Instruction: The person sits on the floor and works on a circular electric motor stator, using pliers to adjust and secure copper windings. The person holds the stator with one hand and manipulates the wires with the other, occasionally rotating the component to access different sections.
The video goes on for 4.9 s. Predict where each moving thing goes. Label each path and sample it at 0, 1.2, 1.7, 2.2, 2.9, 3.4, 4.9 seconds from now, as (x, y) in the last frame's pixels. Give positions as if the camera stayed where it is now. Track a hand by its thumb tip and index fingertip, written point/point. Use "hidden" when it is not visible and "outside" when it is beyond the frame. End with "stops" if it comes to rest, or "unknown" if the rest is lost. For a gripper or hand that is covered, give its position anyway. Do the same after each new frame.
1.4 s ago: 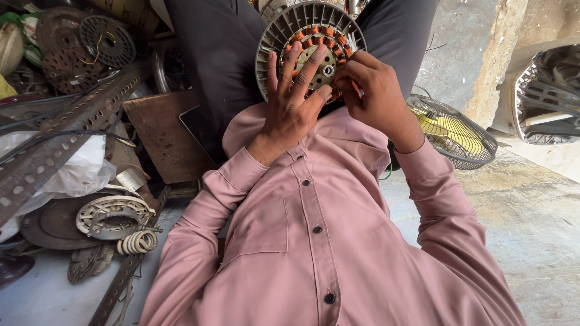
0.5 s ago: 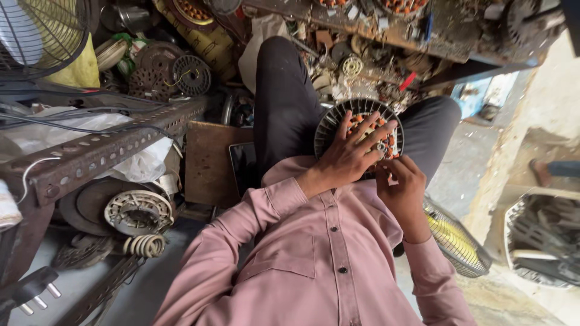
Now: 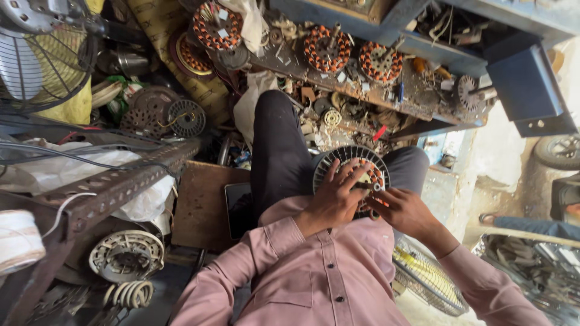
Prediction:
left hand: (360, 198)/(368, 191) (363, 201)/(368, 191) (363, 201)/(368, 192) (360, 204)/(365, 194) (360, 203)/(365, 194) (331, 173)/(334, 166) (334, 164)/(329, 166)
right hand: (380, 211)/(369, 200) (374, 204)/(378, 206) (379, 205)/(378, 200) (375, 212)/(376, 206) (374, 203)/(374, 215) (376, 203)/(374, 209) (408, 217)/(402, 223)

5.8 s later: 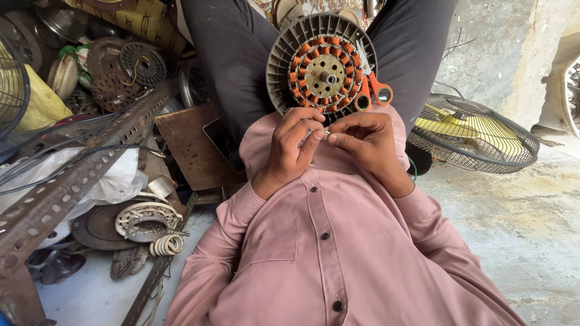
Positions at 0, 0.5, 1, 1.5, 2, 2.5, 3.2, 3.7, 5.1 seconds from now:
motor stator with copper windings in round ribbed housing: (324, 74) (323, 74) (322, 72) (320, 70) (318, 75) (314, 75) (314, 74) stops
small white insulation piece: (326, 132) (351, 111) (351, 113) (350, 106) (326, 128) (329, 132) hidden hidden hidden
left hand: (322, 129)/(319, 127) (309, 103)/(307, 94) (308, 101)/(305, 98) (322, 102)/(321, 100) (327, 130)/(321, 126) (329, 132)/(322, 127) (328, 106)/(326, 99) (329, 107)/(327, 100) (325, 105)/(322, 98)
right hand: (332, 137)/(333, 130) (353, 115)/(351, 98) (349, 116)/(351, 110) (347, 111)/(346, 99) (332, 138)/(333, 128) (332, 130)/(335, 128) (348, 103)/(345, 100) (340, 102)/(337, 102) (334, 104)/(331, 100)

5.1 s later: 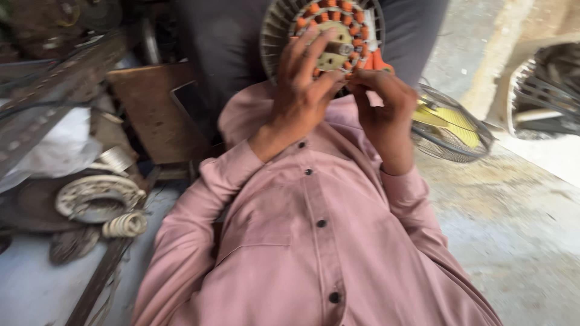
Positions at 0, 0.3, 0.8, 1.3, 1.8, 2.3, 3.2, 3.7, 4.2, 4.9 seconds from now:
left hand: (339, 82)/(337, 73) (332, 90)/(330, 75) (324, 92)/(329, 70) (329, 69)/(328, 62) (337, 62)/(335, 60) (343, 70)/(340, 64) (347, 67)/(347, 55) (345, 66)/(346, 57) (346, 66)/(346, 58) (327, 66)/(331, 58)
right hand: (354, 82)/(354, 77) (350, 82)/(351, 78) (336, 87)/(339, 72) (371, 87)/(384, 91) (360, 89)/(374, 78) (363, 80)/(368, 78) (362, 60)/(363, 55) (363, 59)/(364, 55) (363, 60)/(362, 56) (346, 66)/(351, 61)

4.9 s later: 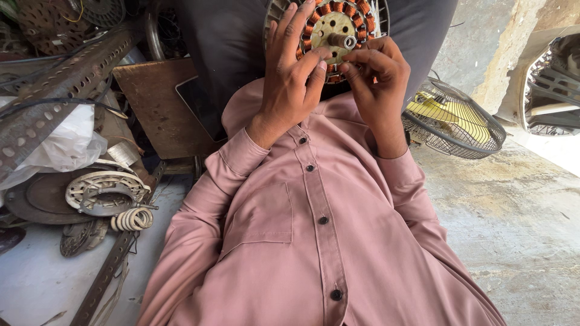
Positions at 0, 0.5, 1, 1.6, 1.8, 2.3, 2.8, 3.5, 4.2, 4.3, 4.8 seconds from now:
left hand: (323, 63)/(327, 54) (338, 84)/(336, 62) (338, 76)/(337, 64) (335, 74)/(335, 63) (334, 73)/(333, 64) (335, 74)/(331, 69) (332, 78)/(332, 52) (336, 69)/(336, 49) (335, 70)/(335, 46) (334, 73)/(333, 45) (331, 73)/(333, 49)

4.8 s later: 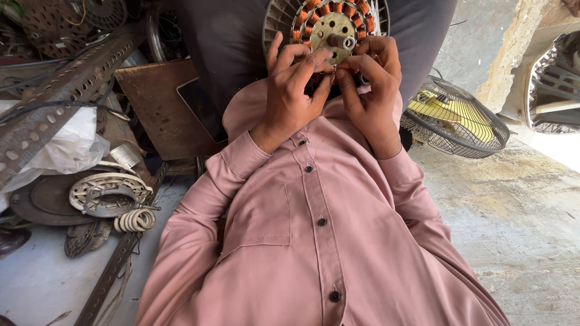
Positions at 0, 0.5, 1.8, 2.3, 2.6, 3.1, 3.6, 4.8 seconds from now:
motor stator with copper windings in round ribbed housing: (333, 36) (337, 34) (343, 45) (343, 46) (340, 47) (333, 61) (337, 67) (353, 58)
orange-handled scissors: (378, 32) (378, 32) (378, 32) (378, 32) (378, 32) (378, 32) (378, 32) (384, 72)
left hand: (330, 74)/(330, 49) (328, 80)/(329, 55) (329, 70)/(326, 51) (339, 91)/(339, 74) (336, 91)/(335, 78) (330, 101)/(323, 88) (338, 89)/(333, 50) (301, 10)/outside
right hand: (339, 70)/(344, 65) (343, 86)/(344, 75) (363, 78)/(371, 68) (353, 77)/(358, 68) (351, 75)/(355, 71) (346, 89)/(347, 88) (345, 86)/(354, 76) (387, 98)/(404, 71)

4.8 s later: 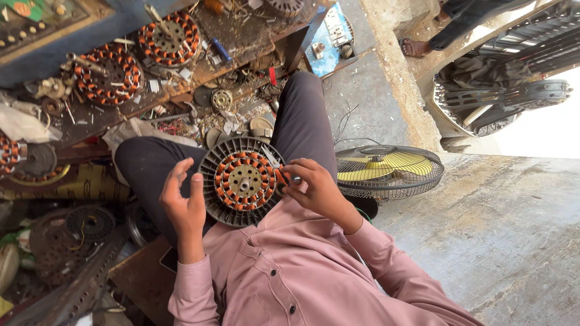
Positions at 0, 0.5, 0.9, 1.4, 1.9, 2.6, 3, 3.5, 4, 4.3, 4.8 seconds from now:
orange-handled scissors: (280, 172) (284, 163) (285, 175) (278, 174) (276, 168) (268, 151) (264, 148) (274, 148) stops
left hand: (198, 172)/(189, 160) (228, 149)/(231, 137) (225, 156)/(228, 145) (200, 181)/(198, 172) (244, 215)/(231, 204) (228, 186)/(224, 181) (235, 160)/(233, 154) (225, 165)/(224, 160) (230, 160)/(231, 156) (230, 159)/(229, 152) (236, 160)/(236, 157)
right hand: (285, 189)/(283, 169) (286, 185)/(284, 171) (285, 187)/(283, 172) (283, 190)/(280, 162) (286, 174)/(282, 162) (275, 156)/(273, 148) (262, 150)/(261, 143) (279, 141)/(278, 134) stops

